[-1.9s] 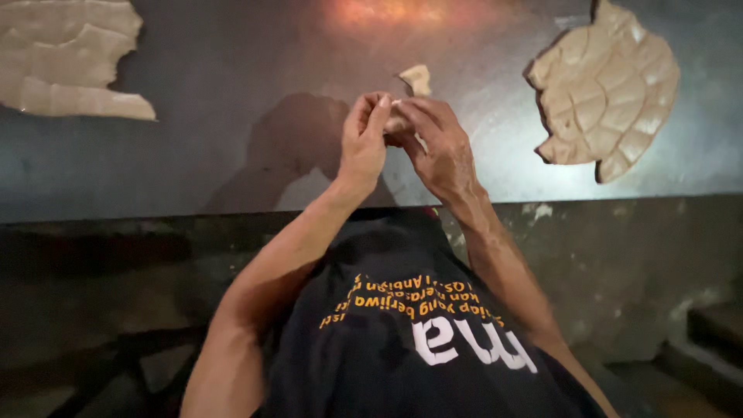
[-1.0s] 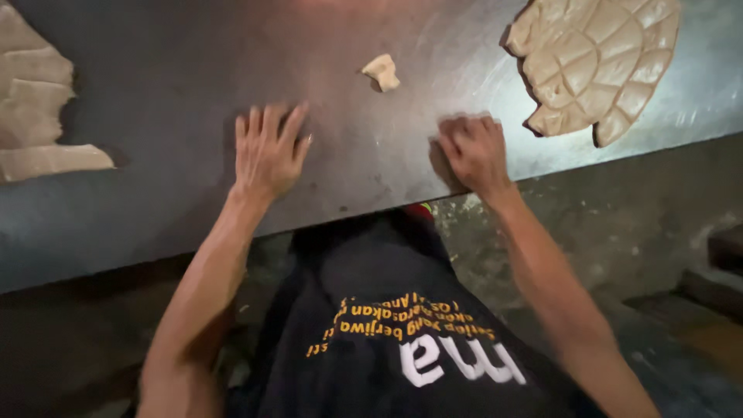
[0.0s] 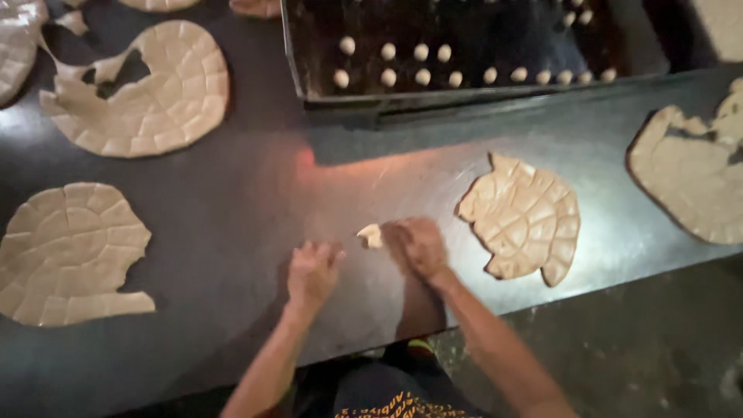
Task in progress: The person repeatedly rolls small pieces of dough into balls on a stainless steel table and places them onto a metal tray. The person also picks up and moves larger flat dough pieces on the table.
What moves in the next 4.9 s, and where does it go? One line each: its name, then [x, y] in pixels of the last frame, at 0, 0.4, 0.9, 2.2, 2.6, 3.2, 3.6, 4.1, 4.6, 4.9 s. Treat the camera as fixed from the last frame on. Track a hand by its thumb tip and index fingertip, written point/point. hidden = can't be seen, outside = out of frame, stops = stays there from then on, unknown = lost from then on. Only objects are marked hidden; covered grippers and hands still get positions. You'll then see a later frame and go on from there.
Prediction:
small dough ball: hidden hidden hidden hidden hidden [495, 268] [401, 286] [388, 263] [386, 283] [412, 320]
left hand: [338, 260]/[334, 251] [296, 319]/[296, 305] [403, 256]/[388, 222] [312, 275]/[281, 262] [308, 276]/[278, 260] [323, 277]/[296, 253] [397, 283]/[397, 270] [378, 230]/[381, 233] [381, 246]/[375, 244] [331, 286]/[322, 275]
right hand: [402, 238]/[400, 231] [434, 290]/[430, 277] [408, 258]/[395, 246] unknown

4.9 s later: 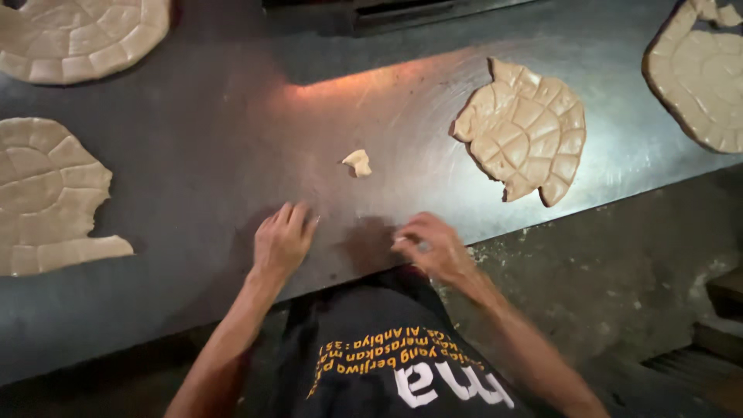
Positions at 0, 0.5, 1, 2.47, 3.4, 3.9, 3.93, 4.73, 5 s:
small dough ball: hidden hidden hidden hidden hidden hidden hidden [465, 256] [400, 219]
left hand: [317, 211]/[306, 200] [307, 236]/[303, 228] [298, 222]/[295, 213] [278, 237]/[241, 222] [283, 232]/[246, 219] [282, 219]/[245, 204] [283, 217]/[247, 202] [333, 234]/[321, 207] [402, 224]/[401, 201]
right hand: [398, 252]/[403, 243] [420, 207]/[418, 207] [425, 180]/[428, 180] unknown

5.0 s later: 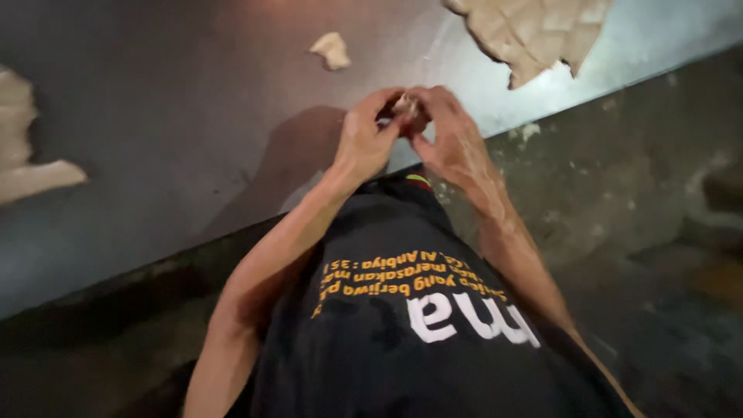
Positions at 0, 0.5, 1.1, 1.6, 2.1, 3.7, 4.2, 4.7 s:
small dough ball: [405, 108] [362, 82] hidden hidden hidden hidden hidden hidden
left hand: [407, 114]/[405, 87] [347, 54]/[354, 61] [290, 139]/[278, 109] [298, 127]/[290, 116] [298, 109]/[289, 99] [288, 107]/[241, 77] [286, 128]/[246, 104] [283, 116]/[244, 90]
right hand: [412, 131]/[412, 100] [370, 110]/[362, 86] [413, 108]/[422, 101] [411, 75]/[414, 72] [422, 38]/[420, 33] unknown

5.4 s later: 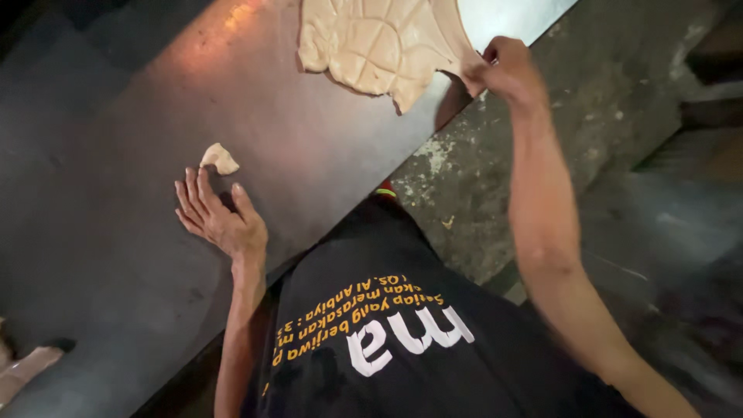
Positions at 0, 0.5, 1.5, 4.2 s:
small dough ball: [474, 74] [467, 153] [259, 135] hidden
left hand: [238, 185]/[201, 170] [310, 168]/[278, 141] [232, 114]/[233, 111] [213, 235]/[213, 238]
right hand: [470, 72]/[486, 65] [482, 152]/[487, 138] [274, 152]/[257, 141] [314, 154]/[313, 149]

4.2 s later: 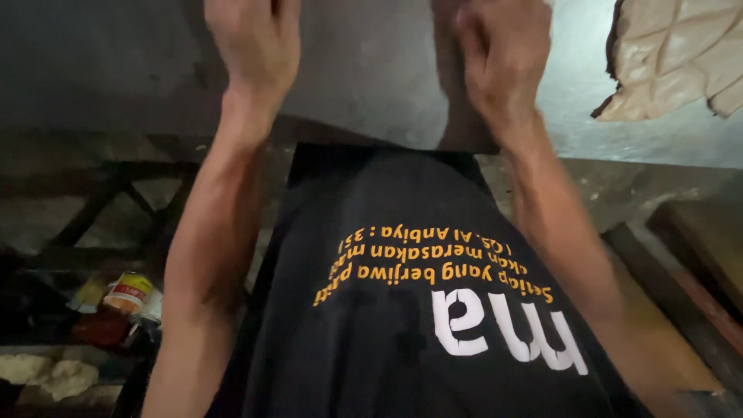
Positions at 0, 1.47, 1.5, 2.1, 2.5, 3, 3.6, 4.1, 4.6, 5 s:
small dough ball: hidden hidden hidden [639, 97] [476, 96] outside [421, 34] hidden hidden hidden
left hand: outside outside outside [407, 57]/[427, 27] [477, 119]/[495, 75] outside outside outside outside outside
right hand: [474, 33]/[484, 29] outside outside [610, 100]/[652, 83] [463, 127]/[485, 100] [447, 56]/[455, 17] [407, 50]/[406, 20] outside [387, 74]/[382, 61] [465, 25]/[486, 26]

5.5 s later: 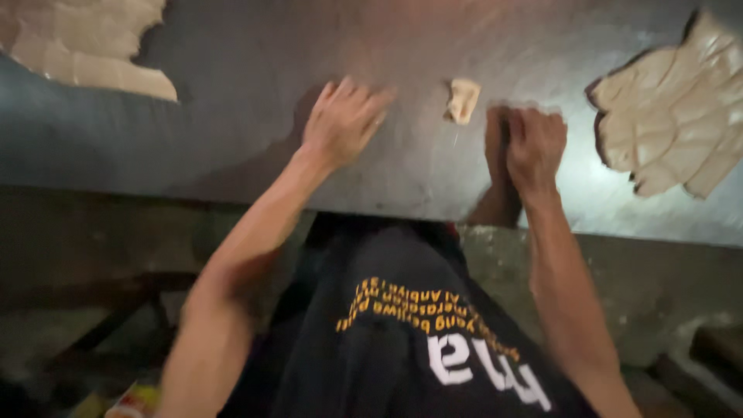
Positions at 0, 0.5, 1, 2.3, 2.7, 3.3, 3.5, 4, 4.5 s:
small dough piece: hidden hidden hidden hidden hidden [615, 153] [604, 143] [485, 172] [491, 153]
left hand: [374, 125]/[381, 103] [401, 112]/[408, 91] [402, 99]/[404, 79] outside [450, 81]/[460, 44] [411, 119]/[399, 85] [415, 120]/[405, 85] [476, 171]/[481, 156] [500, 110]/[498, 105]
right hand: [509, 116]/[509, 118] [516, 106]/[518, 101] [512, 114]/[514, 105] unknown

